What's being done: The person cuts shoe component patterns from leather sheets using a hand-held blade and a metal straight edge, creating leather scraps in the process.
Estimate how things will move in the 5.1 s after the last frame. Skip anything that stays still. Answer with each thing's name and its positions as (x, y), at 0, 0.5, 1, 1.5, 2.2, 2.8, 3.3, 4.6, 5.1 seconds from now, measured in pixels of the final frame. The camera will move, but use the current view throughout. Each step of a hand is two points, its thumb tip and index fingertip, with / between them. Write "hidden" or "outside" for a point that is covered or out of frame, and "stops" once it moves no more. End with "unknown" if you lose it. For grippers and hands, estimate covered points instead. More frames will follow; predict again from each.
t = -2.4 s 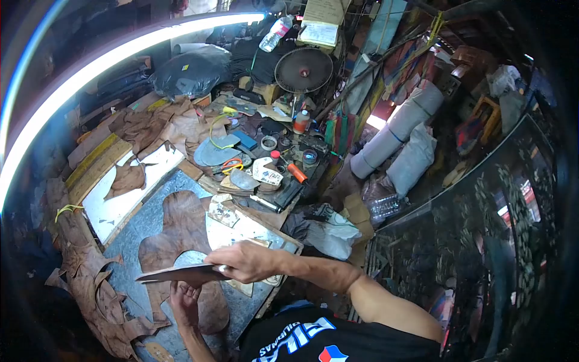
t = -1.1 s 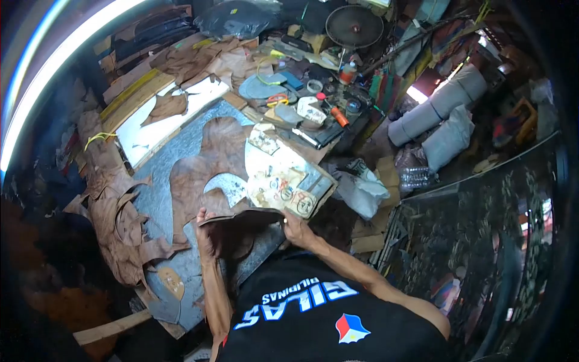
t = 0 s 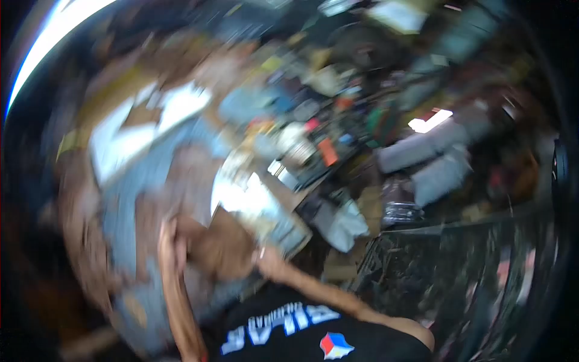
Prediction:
cut brown leather shoe upper piece: (199, 243) (186, 269) (186, 267) (185, 271) (159, 251) (201, 93) (202, 114) stops
cut brown leather shoe upper piece: (228, 244) (235, 225) (234, 225) (237, 224) (234, 227) (233, 230) (233, 234) (244, 134) (232, 114)
white cigarette: (261, 253) (264, 239) (265, 240) (265, 240) (268, 237) (269, 239) (269, 238) (277, 158) (263, 116)
left hand: (175, 219)/(180, 205) (177, 293)/(178, 296) (171, 287)/(168, 283) (171, 292)/(170, 286) (139, 271)/(128, 262) (197, 115)/(185, 108) (180, 129)/(171, 124) (150, 303)/(142, 298) (165, 312)/(157, 311)
right hand: (254, 261)/(257, 259) (253, 244)/(259, 247) (255, 243)/(259, 247) (254, 242)/(257, 244) (258, 241)/(256, 236) (259, 239)/(256, 237) (258, 239)/(260, 242) (263, 160)/(266, 159) (253, 115)/(254, 123)

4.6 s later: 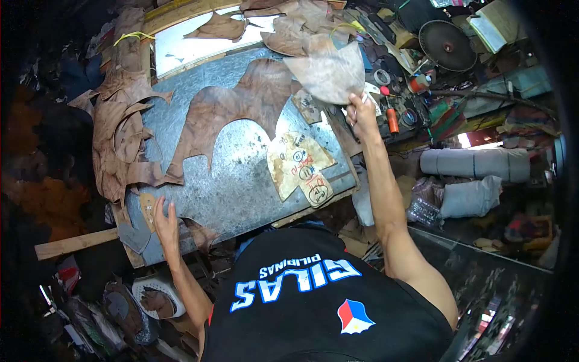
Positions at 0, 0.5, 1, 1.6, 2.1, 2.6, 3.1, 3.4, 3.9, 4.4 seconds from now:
cut brown leather shoe upper piece: (329, 71) (313, 53) (312, 44) stops
large irregular brown leather sheet: (233, 102) (233, 102) (233, 102) (233, 102) (231, 107) (233, 115) (233, 120) stops
hand-held cutting blade: hidden hidden hidden hidden hidden hidden hidden (326, 112) (310, 102) (323, 105)
white cigarette: (364, 97) (348, 63) (318, 144) (346, 141) (345, 117) (339, 116) (340, 118) hidden hidden hidden
small brown leather scrap: (199, 233) (199, 233) (199, 233) (199, 233) (199, 233) (199, 233) (199, 233) (199, 233) (204, 228) (208, 223)
large numbered cream shoe pattern: (299, 165) (299, 165) (298, 163) (312, 161) stops
left hand: (172, 204)/(163, 197) (184, 218)/(175, 215) (287, 185)/(275, 167) (201, 157)/(185, 147) (174, 156)/(165, 151) (192, 190)/(192, 189) (201, 216)/(188, 204) (187, 213)/(181, 209) (190, 200)/(177, 197) (205, 229)/(200, 222)
right hand: (350, 93)/(353, 94) (340, 58)/(338, 66) (318, 144)/(316, 135) (336, 141)/(338, 143) (344, 121)/(346, 118) (341, 121)/(342, 116) (348, 119)/(348, 112) (322, 112)/(325, 102) (301, 110)/(312, 96) (310, 108)/(311, 106)

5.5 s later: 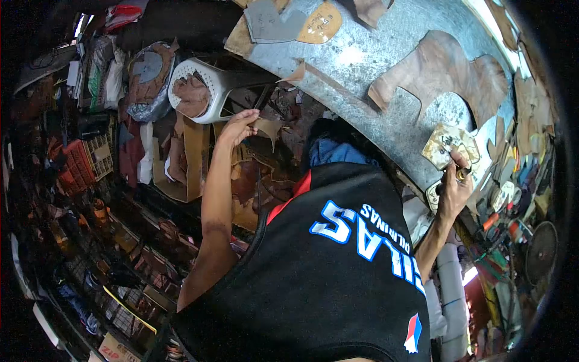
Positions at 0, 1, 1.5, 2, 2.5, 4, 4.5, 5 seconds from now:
large irregular brown leather sheet: (443, 71) (458, 77) (443, 82) (456, 77) (456, 77) (456, 77) (456, 77) (447, 77)
curved metal template with paper backing: (450, 147) (429, 208) (425, 194) (429, 158) (404, 100) (410, 112) stops
hand-held cutting blade: (462, 173) (443, 229) (445, 210) (454, 170) (434, 115) (434, 143) (432, 147) (420, 147)
left hand: (256, 114)/(258, 113) (423, 49)/(414, 38) (389, 91)/(381, 92) (392, 115)/(396, 98) (377, 102)/(383, 90) (381, 112)/(380, 97) (395, 82)/(401, 55) (439, 63)/(428, 55)
right hand: (450, 162)/(451, 154) (443, 216)/(442, 214) (441, 196)/(439, 196) (450, 155)/(447, 158) (427, 101)/(424, 104) (430, 128)/(430, 124) (430, 140)/(436, 134) (419, 149)/(424, 144)

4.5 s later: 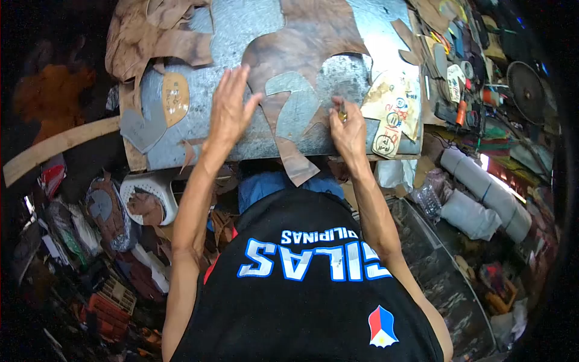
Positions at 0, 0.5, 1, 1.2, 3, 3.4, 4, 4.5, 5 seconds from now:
large irregular brown leather sheet: (299, 45) (306, 39) (285, 35) (293, 33) (284, 39) stops
curved metal template with paper backing: (296, 101) (296, 101) (296, 101) (296, 101) (319, 93) (325, 93) (328, 96) (300, 100) (300, 100)
hand-held cutting blade: (342, 115) (332, 124) (360, 99) (352, 122) (346, 126) (345, 122) (366, 112) (304, 112) (283, 113)
left hand: (260, 94)/(245, 67) (293, 32)/(278, 34) (267, 45)/(255, 36) (291, 98)/(288, 73) (284, 109)/(284, 95) (310, 116)/(295, 93) (316, 117)/(302, 91) (318, 61)/(306, 75) (296, 82)/(307, 74)
right hand: (334, 112)/(337, 99) (331, 127)/(334, 117) (359, 101)/(358, 91) (348, 121)/(347, 103) (341, 127)/(338, 108) (340, 126)/(337, 108) (367, 117)/(366, 101) (313, 122)/(306, 106) (293, 123)/(287, 108)

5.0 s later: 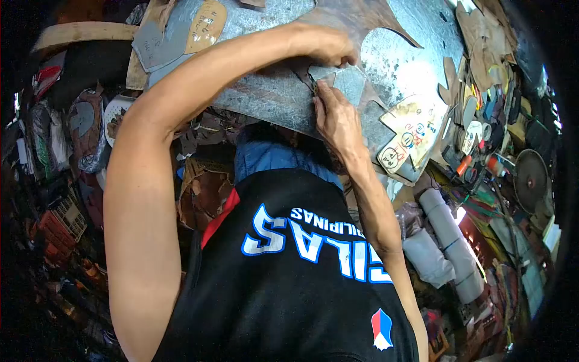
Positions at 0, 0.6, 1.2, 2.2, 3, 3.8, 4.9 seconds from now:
hand-held cutting blade: (314, 86) (313, 90) (320, 97) (331, 70) (347, 74) (334, 99) (340, 139)
left hand: (339, 64)/(350, 62) (312, 68)/(334, 63) (311, 68)/(334, 63) (319, 65)/(328, 63) (313, 70)/(321, 65) (313, 66)/(331, 63) (335, 106)/(347, 72)
right hand: (320, 100)/(320, 84) (318, 99)/(318, 83) (329, 106)/(325, 91) (351, 77)/(335, 70) (366, 81)/(351, 70) (335, 109)/(338, 102) (341, 151)/(343, 139)

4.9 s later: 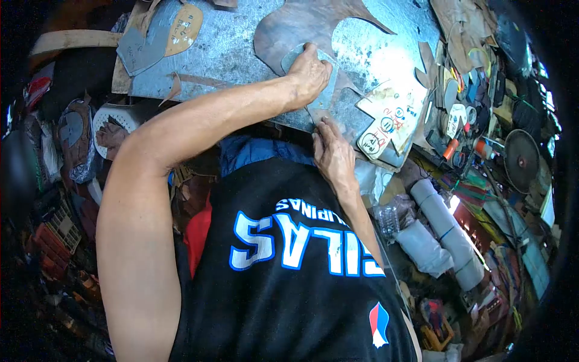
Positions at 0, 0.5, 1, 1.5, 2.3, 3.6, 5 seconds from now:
hand-held cutting blade: (316, 127) (317, 111) (317, 113) (330, 112) (349, 81) (362, 90) (286, 56)
left hand: (309, 96)/(318, 62) (307, 100)/(312, 84) (307, 97)/(313, 81) (307, 100)/(316, 86) (310, 102)/(330, 79) (309, 99)/(327, 79) (321, 93)/(323, 79)
right hand: (317, 138)/(319, 127) (337, 119)/(324, 108) (334, 118)/(321, 109) (345, 115)/(336, 108) (347, 85)/(352, 75) (362, 98)/(368, 93) (293, 50)/(281, 49)

